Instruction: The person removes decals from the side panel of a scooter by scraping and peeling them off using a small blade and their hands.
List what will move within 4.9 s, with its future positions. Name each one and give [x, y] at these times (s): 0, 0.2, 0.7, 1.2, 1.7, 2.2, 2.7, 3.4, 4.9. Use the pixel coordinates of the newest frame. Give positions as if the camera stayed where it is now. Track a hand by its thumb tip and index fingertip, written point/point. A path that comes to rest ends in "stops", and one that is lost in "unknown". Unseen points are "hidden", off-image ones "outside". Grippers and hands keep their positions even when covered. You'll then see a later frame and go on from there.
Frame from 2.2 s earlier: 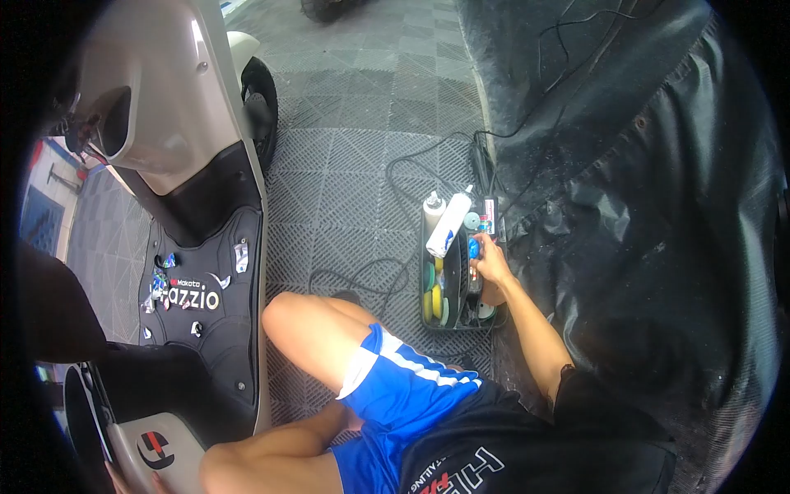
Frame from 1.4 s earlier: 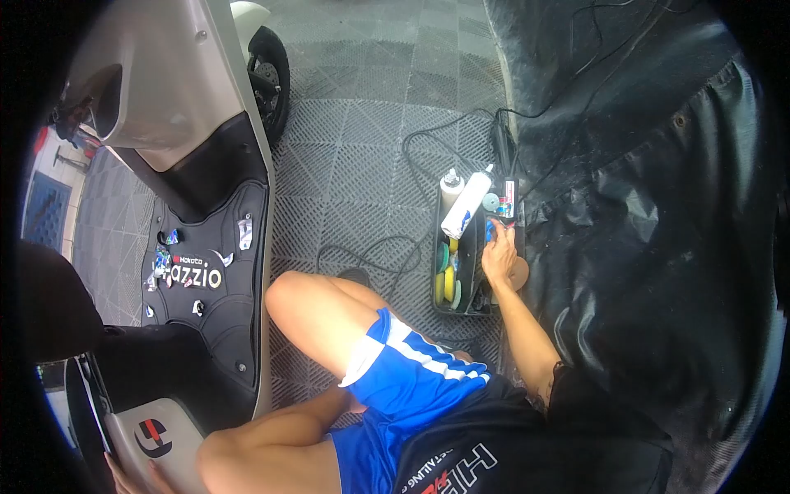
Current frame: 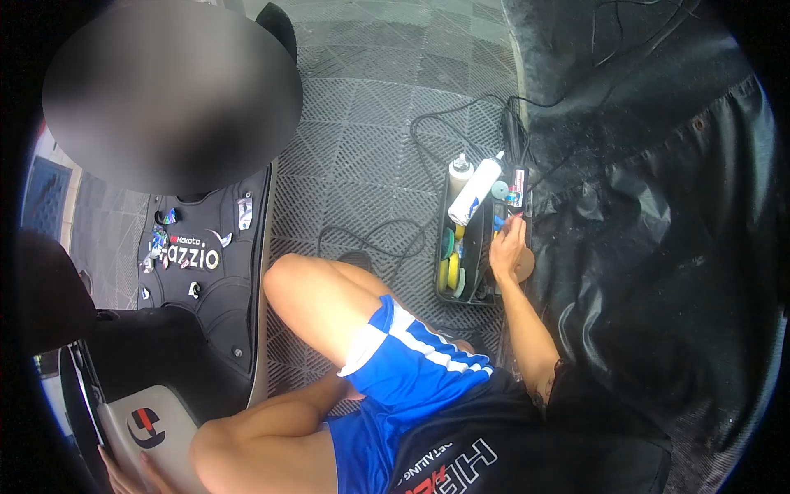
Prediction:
small blue plastic piece: [499, 224] [498, 221] [500, 225] [504, 192] [228, 258] [164, 401] [227, 491] [169, 321] [189, 308]
small metal blade: hidden hidden hidden hidden hidden [176, 378] [279, 297] [379, 229] [126, 407]
right hand: [502, 227]/[504, 216] [501, 228]/[502, 220] [501, 234]/[506, 220] [493, 194]/[504, 188] [226, 258]/[229, 246] [166, 399]/[161, 389] [206, 339]/[211, 327] [383, 244]/[389, 240] [130, 398]/[124, 395]

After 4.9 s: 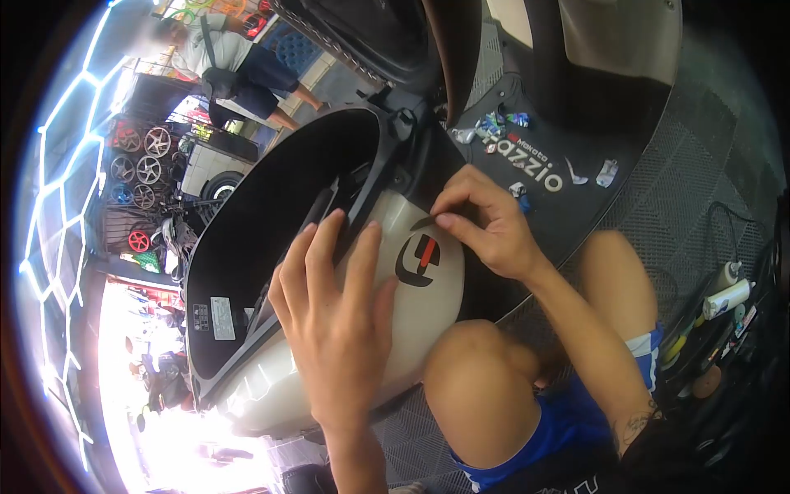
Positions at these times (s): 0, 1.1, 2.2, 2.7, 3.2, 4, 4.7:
small metal blade: [423, 222] [427, 223] [422, 224] [420, 242] [418, 267] hidden hidden
left hand: [382, 285]/[373, 236] [390, 263]/[408, 218] [398, 256]/[398, 218] [397, 260]/[397, 226] [401, 277]/[383, 265] [162, 344]/[158, 333] [171, 350]/[172, 348]
right hand: [441, 219]/[439, 211] [438, 223]/[435, 214] [431, 226]/[428, 216] [428, 241]/[426, 229] [438, 248]/[435, 236] [421, 246]/[427, 251] [418, 246]/[411, 243]

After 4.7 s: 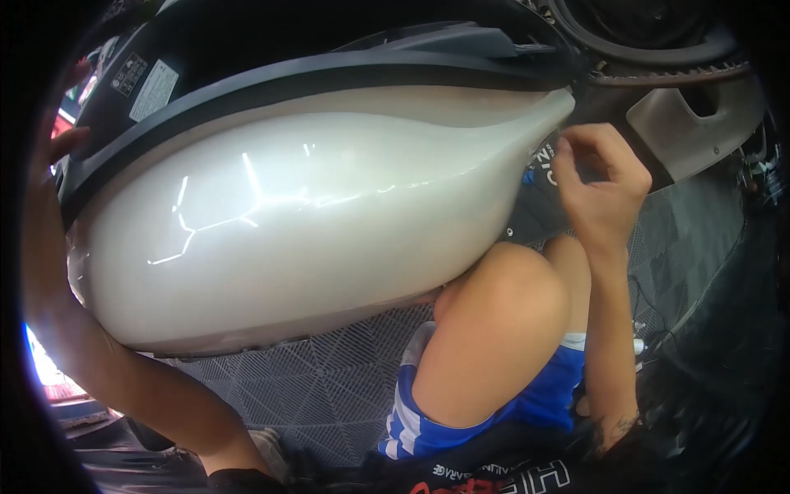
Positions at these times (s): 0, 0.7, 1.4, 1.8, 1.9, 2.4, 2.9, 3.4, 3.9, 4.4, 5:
small metal blade: hidden hidden [553, 137] [557, 187] hidden hidden hidden hidden [644, 255] [556, 130] [547, 133]
right hand: [564, 142]/[567, 136] [559, 139]/[564, 135] [552, 154]/[562, 135] [562, 194]/[557, 187] [560, 200]/[557, 194] [555, 182]/[560, 189] [571, 187]/[570, 189] [597, 202]/[593, 202] [626, 269]/[640, 245] [559, 134]/[570, 129] [543, 137]/[562, 132]

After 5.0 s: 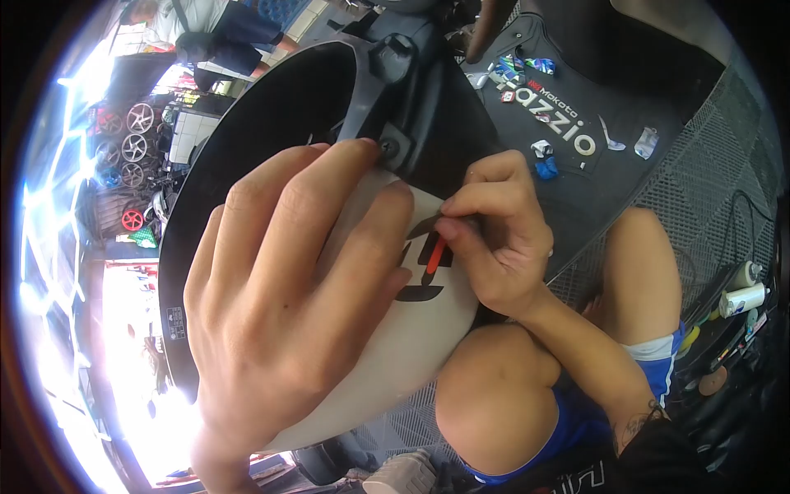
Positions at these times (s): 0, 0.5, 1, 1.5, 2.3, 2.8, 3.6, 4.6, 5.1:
left hand: [368, 271]/[384, 201] [376, 269]/[394, 199] [389, 266]/[410, 203] [391, 263]/[416, 205] [398, 266]/[422, 218] [396, 264]/[417, 221] [397, 268]/[420, 237] [404, 269]/[426, 246] [401, 260]/[424, 241]
right hand: [431, 226]/[446, 208] [430, 231]/[446, 215] [431, 229]/[448, 213] [430, 230]/[447, 216] [436, 231]/[452, 219] [439, 228]/[452, 217] [431, 231]/[448, 215] [425, 233]/[443, 221] [423, 234]/[440, 226]

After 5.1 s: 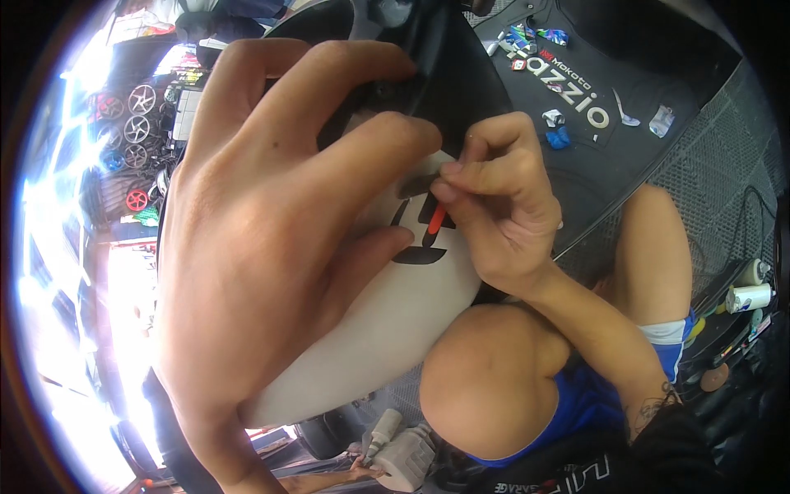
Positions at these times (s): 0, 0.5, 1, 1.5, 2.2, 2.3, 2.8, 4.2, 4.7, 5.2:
left hand: [400, 211]/[427, 190] [423, 220]/[423, 174] [469, 194]/[484, 156] [472, 204]/[489, 160] [461, 215]/[459, 191] [408, 235]/[406, 221] [360, 152]/[404, 82] [412, 192]/[400, 134] [450, 170]/[422, 109] [442, 166]/[403, 84]
right hand: [427, 191]/[446, 181] [493, 157]/[497, 119] [537, 107]/[529, 83] [515, 156]/[512, 126] [565, 120]/[543, 101] [550, 137]/[532, 112] [450, 167]/[452, 157] [480, 170]/[494, 117] [509, 146]/[502, 107] [556, 17]/[530, 4]

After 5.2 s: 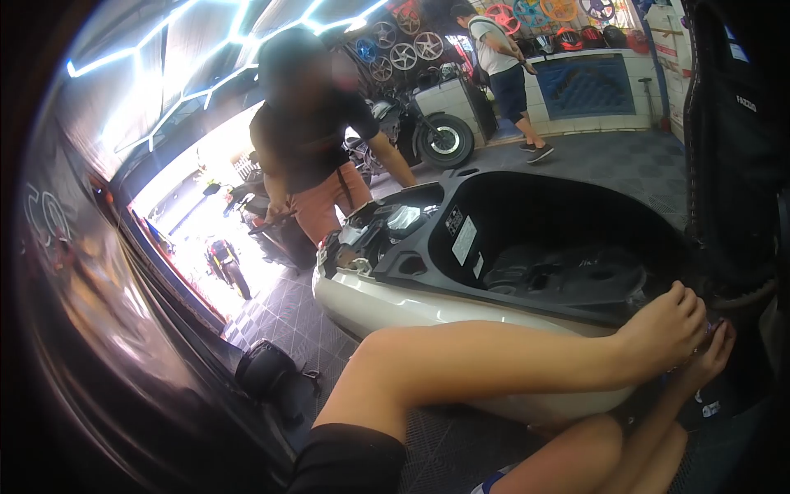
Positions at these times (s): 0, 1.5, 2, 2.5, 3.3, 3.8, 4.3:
left hand: [675, 347]/[691, 317] [635, 349]/[690, 297] [639, 350]/[691, 299] [636, 346]/[688, 296] [648, 351]/[679, 290] [661, 340]/[681, 293] [642, 357]/[696, 291]
right hand: [723, 329]/[720, 316] [662, 347]/[672, 347] stops

